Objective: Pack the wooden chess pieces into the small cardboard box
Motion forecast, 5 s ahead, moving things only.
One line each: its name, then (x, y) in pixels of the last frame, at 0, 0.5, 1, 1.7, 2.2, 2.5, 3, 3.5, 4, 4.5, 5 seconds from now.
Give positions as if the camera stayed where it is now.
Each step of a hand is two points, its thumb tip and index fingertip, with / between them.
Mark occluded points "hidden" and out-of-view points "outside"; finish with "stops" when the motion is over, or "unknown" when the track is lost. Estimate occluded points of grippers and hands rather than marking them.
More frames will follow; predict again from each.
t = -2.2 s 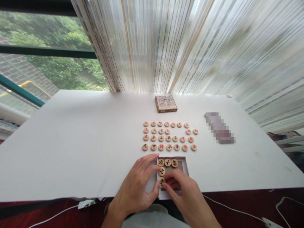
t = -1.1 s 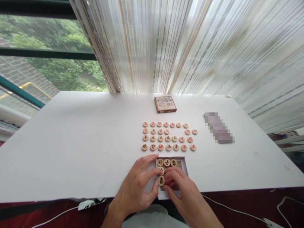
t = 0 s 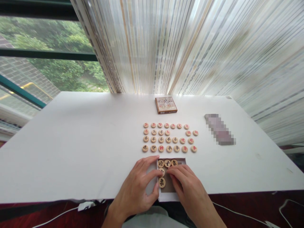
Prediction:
wooden chess piece with black horse character: (161, 133) (161, 133) (161, 133) (161, 133) (161, 133) (161, 133) (161, 133) (161, 132) (160, 132) (164, 130) (172, 133)
left hand: (155, 182)/(163, 175) (154, 182)/(163, 175) (154, 177)/(159, 171) (157, 125)/(158, 124) (179, 79)/(178, 78) (166, 121)/(167, 119) (155, 128)/(158, 126) (163, 133)/(163, 132) (163, 133)/(162, 132) (167, 132)/(166, 129) (173, 137)/(174, 132)
right hand: (174, 175)/(165, 174) (178, 176)/(169, 175) (199, 164)/(196, 163) (199, 157)/(197, 159) (200, 158)/(197, 159) (205, 154)/(202, 156) (188, 121)/(185, 120) (177, 134)/(173, 132) (178, 134)/(174, 133) (178, 133)/(174, 129) (178, 133)/(176, 131)

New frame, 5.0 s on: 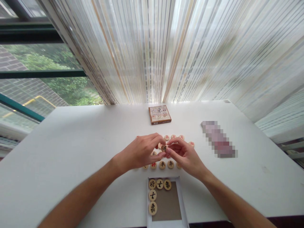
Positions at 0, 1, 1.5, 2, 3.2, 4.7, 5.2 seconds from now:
wooden chess piece with black horse character: (163, 148) (161, 157) (161, 158) (161, 159) (161, 159) (161, 156) (161, 160)
left hand: (164, 153)/(165, 147) (159, 163)/(161, 153) (159, 163)/(160, 154) (161, 166)/(163, 159) (162, 164)/(160, 156) (160, 162)/(159, 153) (162, 167)/(162, 160)
right hand: (167, 150)/(167, 147) (164, 162)/(162, 154) (164, 163)/(162, 155) (162, 161)/(163, 159) (163, 164)/(161, 160) (166, 161)/(159, 154) (163, 162)/(163, 160)

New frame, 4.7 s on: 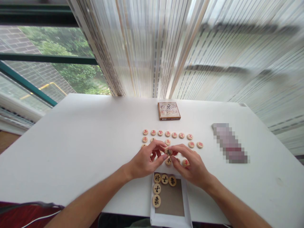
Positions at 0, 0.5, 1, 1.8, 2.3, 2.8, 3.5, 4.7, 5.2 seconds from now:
wooden chess piece with black horse character: (169, 152) (169, 156) (169, 155) (168, 155) (167, 157) (169, 155) (178, 148) (181, 183) (179, 181)
left hand: (167, 158)/(167, 148) (168, 163)/(170, 156) (167, 161)/(168, 153) (168, 161)/(167, 151) (168, 160)/(166, 154) (165, 154)/(167, 152) (172, 172)/(170, 167) (174, 187)/(171, 179) (174, 186)/(171, 179)
right hand: (173, 157)/(168, 149) (170, 158)/(171, 156) (174, 156)/(171, 153) (171, 159)/(169, 155) (169, 161)/(167, 158) (170, 160)/(169, 155) (178, 152)/(178, 146) (185, 186)/(181, 183) (181, 181)/(181, 185)

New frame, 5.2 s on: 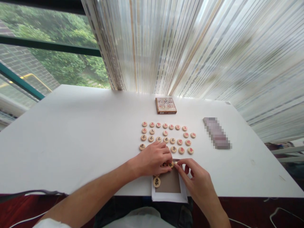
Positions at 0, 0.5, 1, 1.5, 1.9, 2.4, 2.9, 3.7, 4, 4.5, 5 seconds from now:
left hand: (172, 169)/(169, 164) (172, 168)/(168, 164) (173, 168)/(169, 164) (173, 169)/(169, 163) (171, 171)/(169, 163) (171, 168)/(168, 163) (173, 168)/(168, 162) (162, 110)/(162, 110) (168, 112)/(166, 113) (155, 131)/(155, 130) (154, 131)/(155, 132)
right hand: (178, 165)/(178, 168) (180, 165)/(178, 164) (180, 168)/(178, 168) (179, 168)/(179, 170) (178, 167)/(179, 170) (178, 167)/(179, 171) (179, 167)/(179, 171) (178, 123)/(176, 121) (181, 126)/(178, 123) (177, 129)/(174, 128) (176, 130)/(173, 129)

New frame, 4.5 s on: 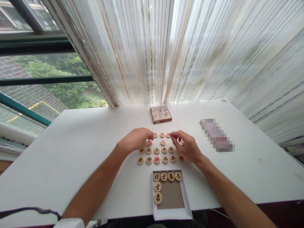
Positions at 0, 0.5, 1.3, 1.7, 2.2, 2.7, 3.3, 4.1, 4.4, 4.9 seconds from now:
wooden chess piece with black horse character: (149, 141) (150, 143) (156, 141) (165, 142) (162, 145) (160, 147) (161, 148) (162, 151) (161, 152) (160, 149)
left hand: (152, 143)/(153, 141) (151, 143)/(153, 144) (159, 141)/(159, 140) (166, 145)/(166, 142) (163, 151)/(164, 143) (160, 154)/(161, 144) (161, 154)/(161, 145) (162, 158)/(164, 149) (163, 157)/(164, 150) (161, 155)/(161, 146)
right hand: (173, 138)/(170, 138) (172, 139)/(168, 139) (170, 141)/(169, 137) (167, 143)/(168, 140) (164, 148)/(163, 144) (163, 152)/(162, 146) (164, 153)/(162, 146) (162, 152)/(164, 150) (163, 151)/(164, 150) (165, 149)/(163, 147)

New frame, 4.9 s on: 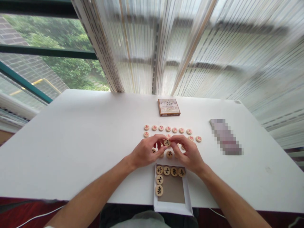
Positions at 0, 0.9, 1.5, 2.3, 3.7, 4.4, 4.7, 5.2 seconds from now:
right hand: (172, 144)/(170, 141) (169, 147)/(169, 142) (168, 149)/(167, 145) (171, 145)/(169, 140) (172, 145)/(170, 140) (170, 147)/(169, 140) (170, 147)/(168, 142) (169, 150)/(168, 146)

